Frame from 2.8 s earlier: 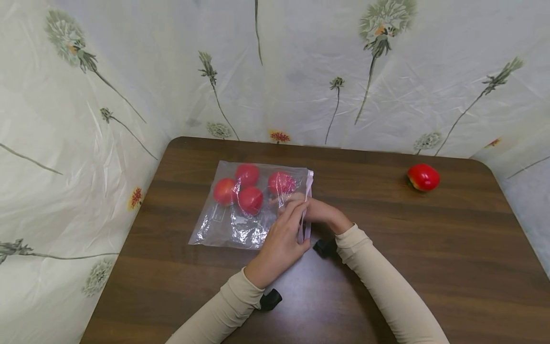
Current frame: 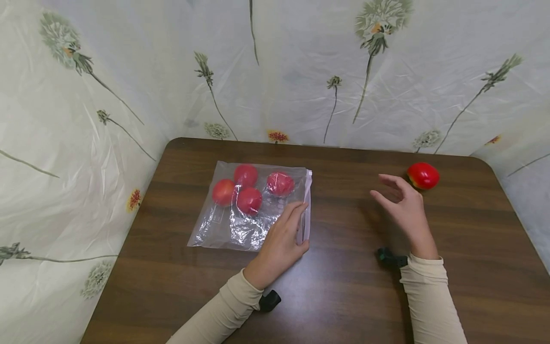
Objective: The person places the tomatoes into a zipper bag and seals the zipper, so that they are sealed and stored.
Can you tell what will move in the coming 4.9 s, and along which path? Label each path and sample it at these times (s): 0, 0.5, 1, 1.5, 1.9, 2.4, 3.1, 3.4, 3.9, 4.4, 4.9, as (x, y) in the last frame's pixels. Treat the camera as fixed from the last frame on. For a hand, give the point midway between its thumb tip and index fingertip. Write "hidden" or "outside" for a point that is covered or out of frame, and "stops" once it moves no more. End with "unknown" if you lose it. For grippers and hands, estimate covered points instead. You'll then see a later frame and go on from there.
red tomato: (424, 176) (424, 176) (424, 176) (424, 175) (424, 174) (423, 175) (416, 175) (409, 176) (391, 183) (368, 189) (345, 194)
right hand: (382, 184) (400, 181) (419, 179) (434, 174) (436, 172) (433, 170) (425, 171) (418, 172) (402, 179) (379, 184) (355, 192)

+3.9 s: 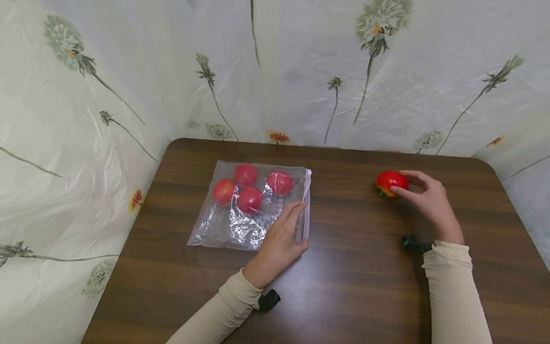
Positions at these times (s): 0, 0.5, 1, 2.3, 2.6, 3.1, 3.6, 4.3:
red tomato: (392, 183) (368, 189) (345, 195) (299, 205) (293, 207) (289, 207) (280, 207) (270, 206)
right hand: (403, 180) (380, 185) (356, 192) (312, 204) (306, 205) (309, 208) (302, 203) (293, 200)

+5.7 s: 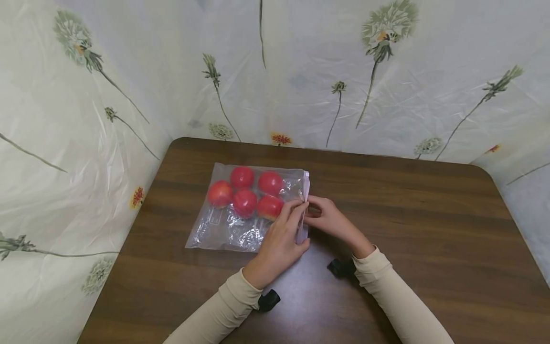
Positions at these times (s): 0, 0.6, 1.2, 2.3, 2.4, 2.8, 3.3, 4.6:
clear zipper bag: (250, 208) (251, 208) (251, 209) (256, 213) (256, 214) (267, 215) (287, 217) (323, 203)
red tomato: (270, 207) (270, 207) (270, 207) (270, 207) (270, 207) (279, 211) (301, 203) (331, 190)
left hand: (318, 220) (320, 221) (322, 218) (315, 171) (316, 170) (309, 160) (295, 150) (283, 153)
right hand: (308, 209) (318, 229) (311, 254) (311, 262) (312, 262) (330, 245) (366, 203) (392, 156)

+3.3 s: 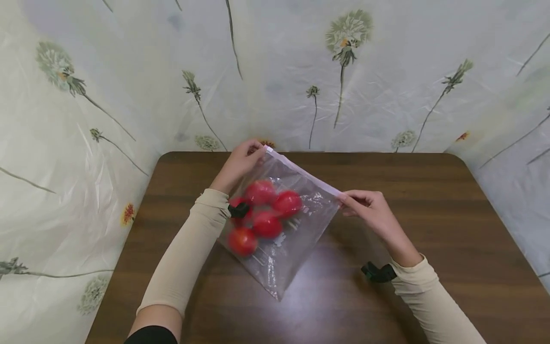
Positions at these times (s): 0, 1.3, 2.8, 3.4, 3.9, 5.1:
clear zipper bag: (273, 218) (306, 201) (307, 205) (307, 206) stops
red tomato: (287, 204) (312, 188) (327, 202) stops
left hand: (277, 153) (264, 157) (274, 155) (277, 155) stops
right hand: (346, 197) (365, 152) (367, 146) (321, 129) (288, 147) (282, 155)

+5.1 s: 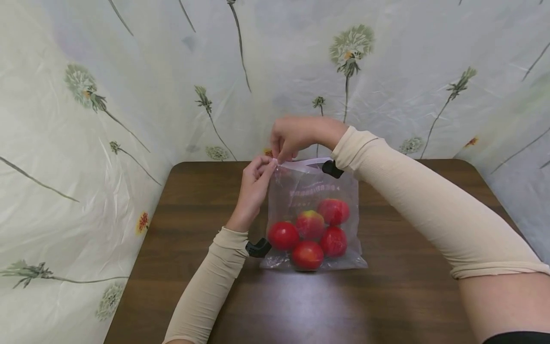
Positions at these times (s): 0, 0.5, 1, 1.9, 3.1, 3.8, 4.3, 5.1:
left hand: (287, 164) (288, 164) (282, 164) (275, 164) (268, 164) (265, 165) stops
right hand: (289, 163) (293, 163) (301, 165) (319, 165) (348, 165) (358, 165) (366, 168) (356, 170)

